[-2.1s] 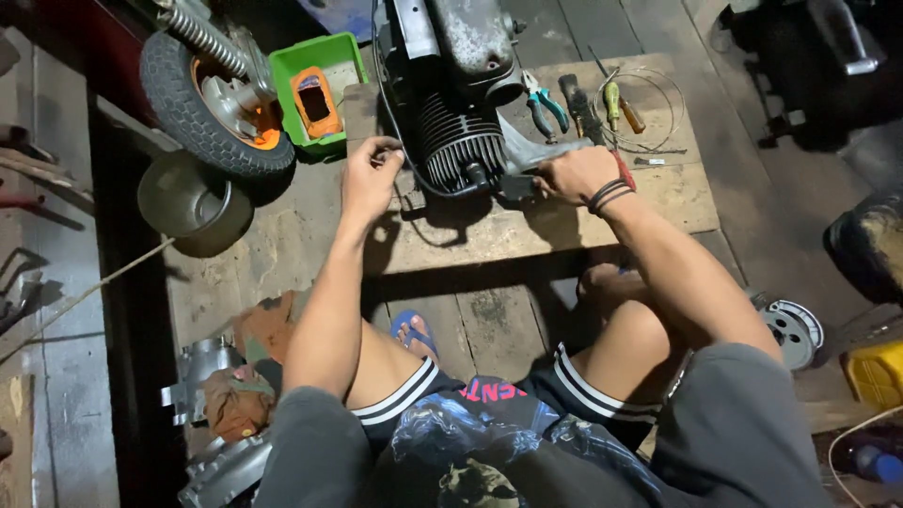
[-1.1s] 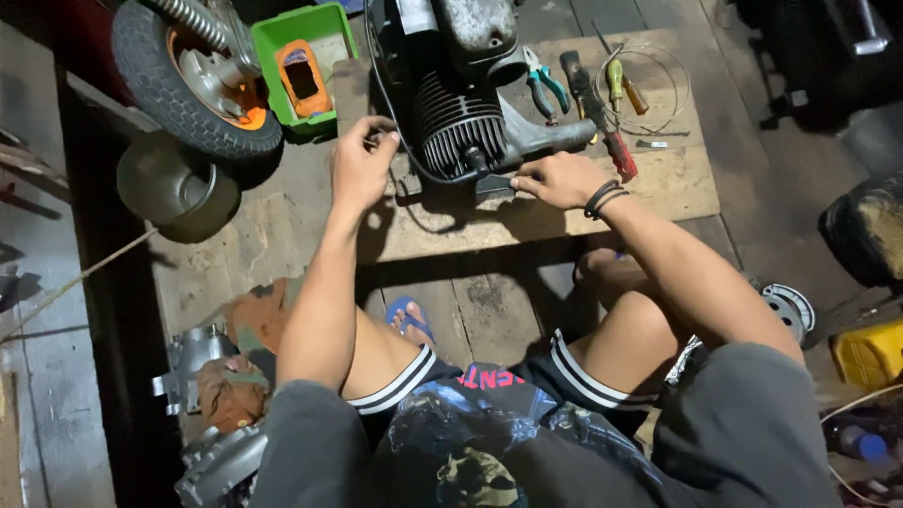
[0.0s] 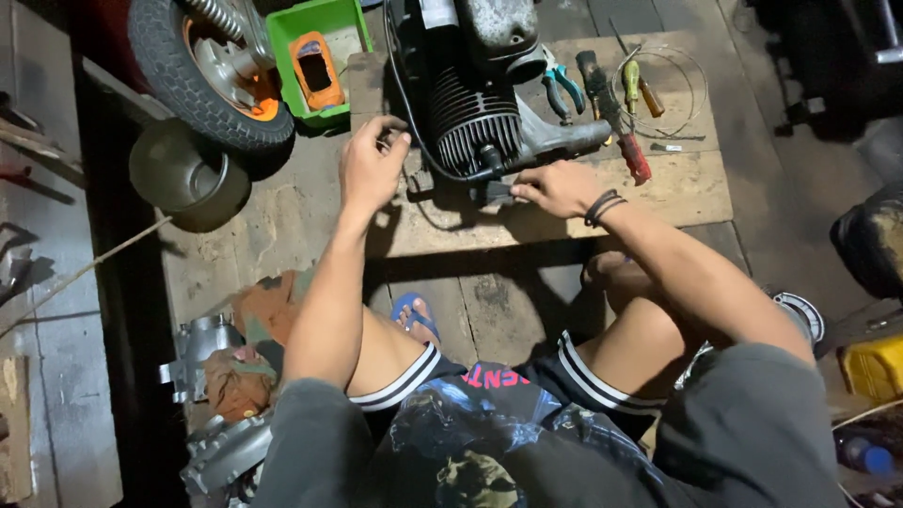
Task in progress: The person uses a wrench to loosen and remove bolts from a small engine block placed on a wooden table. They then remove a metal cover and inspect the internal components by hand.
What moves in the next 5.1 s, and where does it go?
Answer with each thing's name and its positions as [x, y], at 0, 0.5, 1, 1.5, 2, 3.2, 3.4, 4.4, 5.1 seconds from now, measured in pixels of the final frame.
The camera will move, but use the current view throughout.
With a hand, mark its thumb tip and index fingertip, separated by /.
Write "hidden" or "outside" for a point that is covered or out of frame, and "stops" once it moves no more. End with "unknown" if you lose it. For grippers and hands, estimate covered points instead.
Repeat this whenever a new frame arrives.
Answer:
black hand brush: [502, 192] [512, 192] [517, 194] [501, 191] [485, 187] [484, 186] [474, 179] [479, 200] [457, 185]
right hand: [515, 188]/[521, 192] [521, 188]/[526, 187] [526, 190]/[534, 194] [513, 187]/[519, 197] [505, 187]/[519, 194] [497, 189]/[504, 194] [488, 185]/[496, 192] [486, 210]/[482, 214] [472, 199]/[466, 208]

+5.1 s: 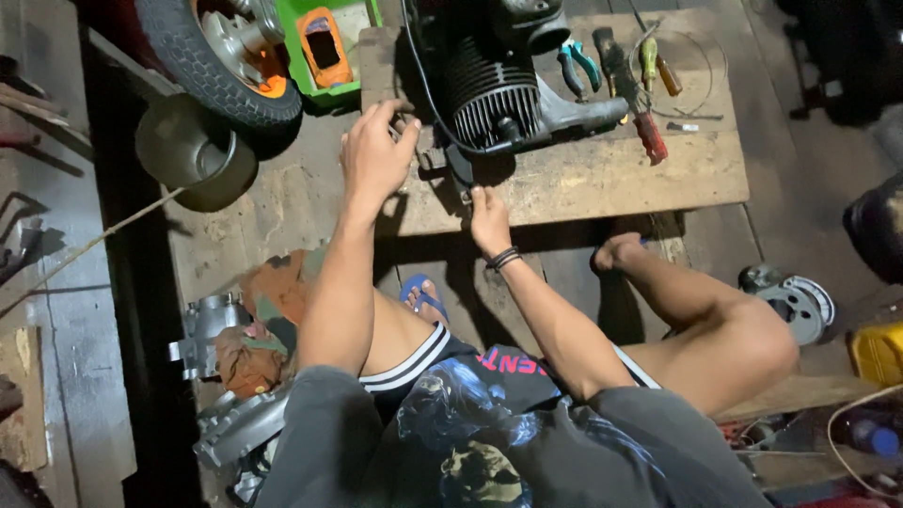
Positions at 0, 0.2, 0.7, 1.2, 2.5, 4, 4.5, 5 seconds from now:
black hand brush: [463, 172] [453, 165] [449, 162] [448, 177] [547, 137] [524, 130] [502, 136] [527, 123]
left hand: [415, 126]/[410, 108] [418, 127]/[414, 111] [408, 142]/[408, 131] [412, 138]/[403, 123] [426, 129]/[418, 106] stops
right hand: [478, 186]/[472, 195] [469, 179]/[468, 193] [465, 180]/[462, 178] [462, 190]/[459, 186] [556, 159]/[558, 149] [549, 124]/[536, 113] [539, 140]/[531, 142] [554, 145]/[558, 140]

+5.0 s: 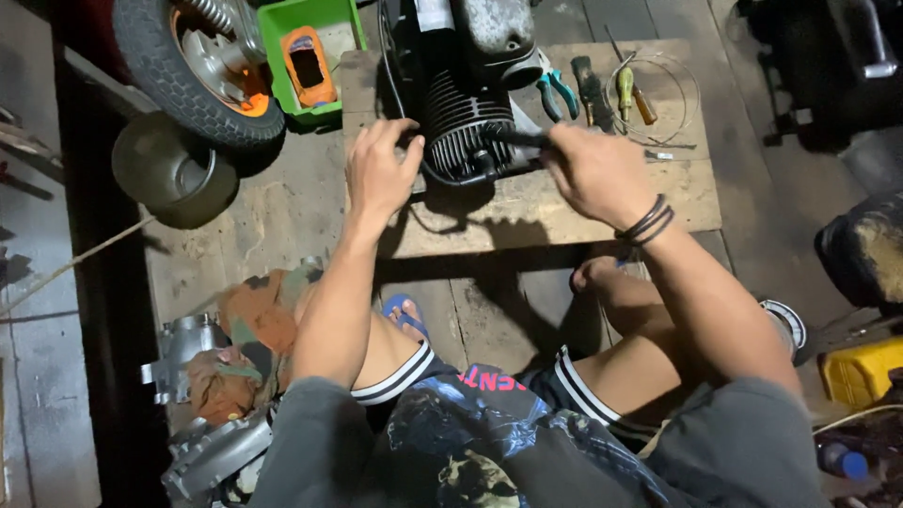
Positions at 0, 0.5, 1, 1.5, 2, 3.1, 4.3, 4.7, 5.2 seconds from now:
black hand brush: [522, 138] [531, 185] [533, 144] [508, 173] [531, 148] [500, 162] [509, 151] [531, 158] [511, 159]
left hand: [420, 138]/[416, 126] [423, 143]/[418, 129] [423, 145]/[422, 131] [429, 143]/[432, 129] [451, 158]/[453, 147] [462, 195]/[451, 181] [455, 177]/[442, 149] [454, 179]/[443, 158] [452, 188]/[437, 172]
right hand: [548, 161]/[553, 156] [560, 189]/[569, 189] [545, 166]/[549, 162] [519, 185]/[524, 181] [561, 167]/[558, 153] [529, 171]/[528, 161] [536, 171]/[533, 155] [556, 178]/[558, 167] [543, 179]/[543, 164]

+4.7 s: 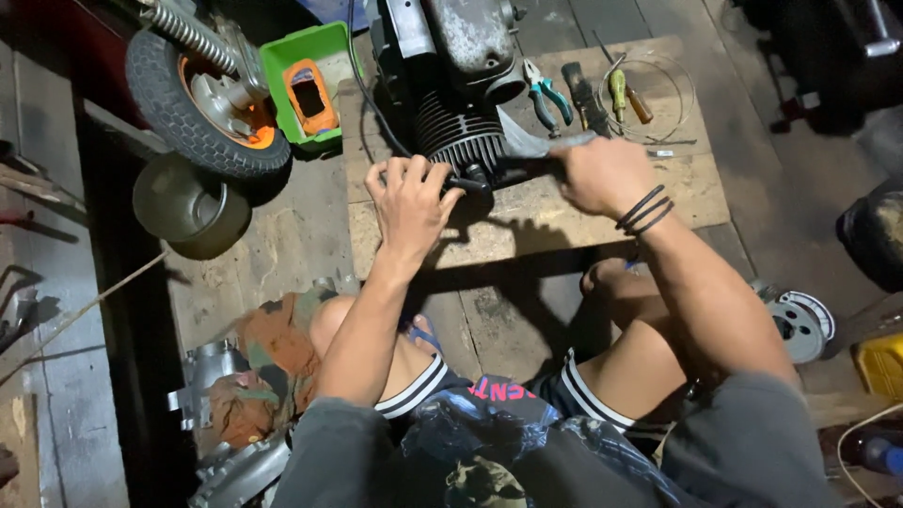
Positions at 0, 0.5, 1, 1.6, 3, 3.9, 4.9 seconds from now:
black hand brush: [531, 167] [511, 169] [510, 179] [516, 161] [516, 180] [560, 162] [492, 108]
left hand: [457, 193]/[444, 173] [456, 201]/[439, 187] [458, 214]/[445, 201] [464, 213]/[441, 197] [472, 208]/[453, 203] [445, 195]/[442, 177] [414, 167]/[402, 151]
right hand: [557, 184]/[559, 173] [544, 186]/[544, 171] [540, 191]/[541, 190] [539, 180]/[545, 182] [525, 201]/[528, 206] [582, 186]/[589, 175] [536, 109]/[523, 96]

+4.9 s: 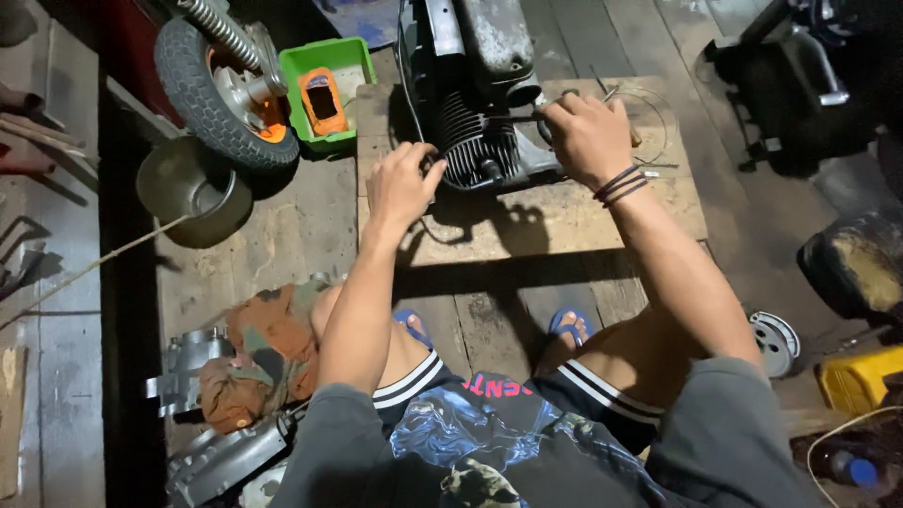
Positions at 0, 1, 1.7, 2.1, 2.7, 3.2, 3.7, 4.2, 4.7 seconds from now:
black hand brush: [515, 119] [522, 168] [554, 129] [511, 121] [494, 117] [511, 99] [535, 121] [494, 118] [512, 119]
left hand: [444, 162]/[432, 149] [469, 194]/[460, 183] [474, 178]/[464, 163] [434, 160]/[435, 144] [445, 175]/[435, 154] [470, 164]/[464, 136] [426, 186]/[416, 168] [437, 182]/[430, 167] [440, 179]/[431, 165]
right hand: [553, 121]/[543, 110] [573, 181]/[554, 165] [595, 137]/[585, 127] [546, 127]/[536, 116] [521, 121]/[515, 119] [535, 120]/[532, 100] [565, 138]/[564, 123] [530, 132]/[519, 120] [547, 131]/[539, 116]

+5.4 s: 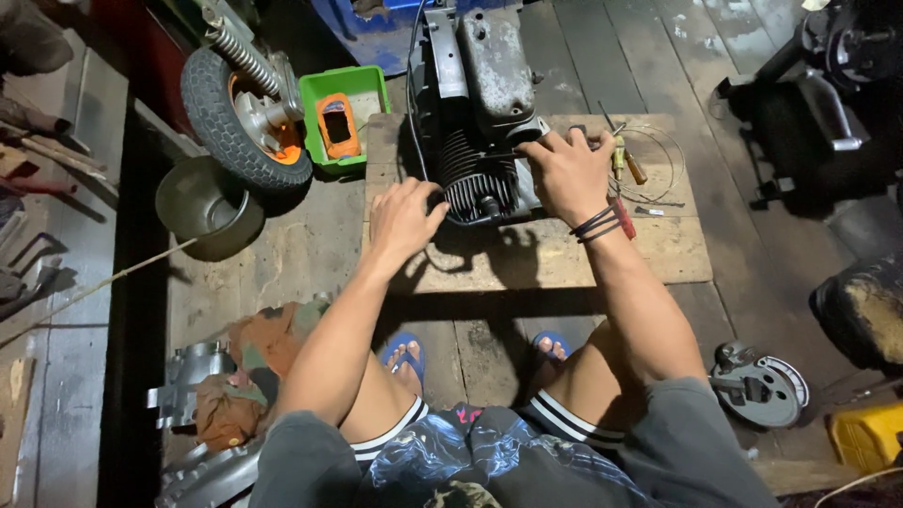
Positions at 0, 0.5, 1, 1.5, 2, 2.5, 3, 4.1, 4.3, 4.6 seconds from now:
black hand brush: [499, 155] [500, 154] [500, 153] [500, 157] [510, 153] [512, 162] [539, 175] [568, 173] [560, 169] [505, 182]
left hand: [446, 207]/[438, 191] [448, 208]/[439, 192] [446, 208]/[438, 191] [447, 209]/[440, 193] [446, 211]/[439, 193] [456, 202]/[451, 185] [457, 204]/[451, 188] [454, 205]/[451, 187] [454, 204]/[449, 186] [468, 209]/[458, 188]
right hand: [542, 163]/[529, 152] [543, 165]/[531, 153] [538, 157]/[529, 154] [538, 161]/[530, 159] [548, 172]/[534, 152] [541, 178]/[531, 159] [572, 174]/[568, 174] [598, 185]/[590, 174] [587, 180]/[584, 171] [532, 189]/[535, 187]

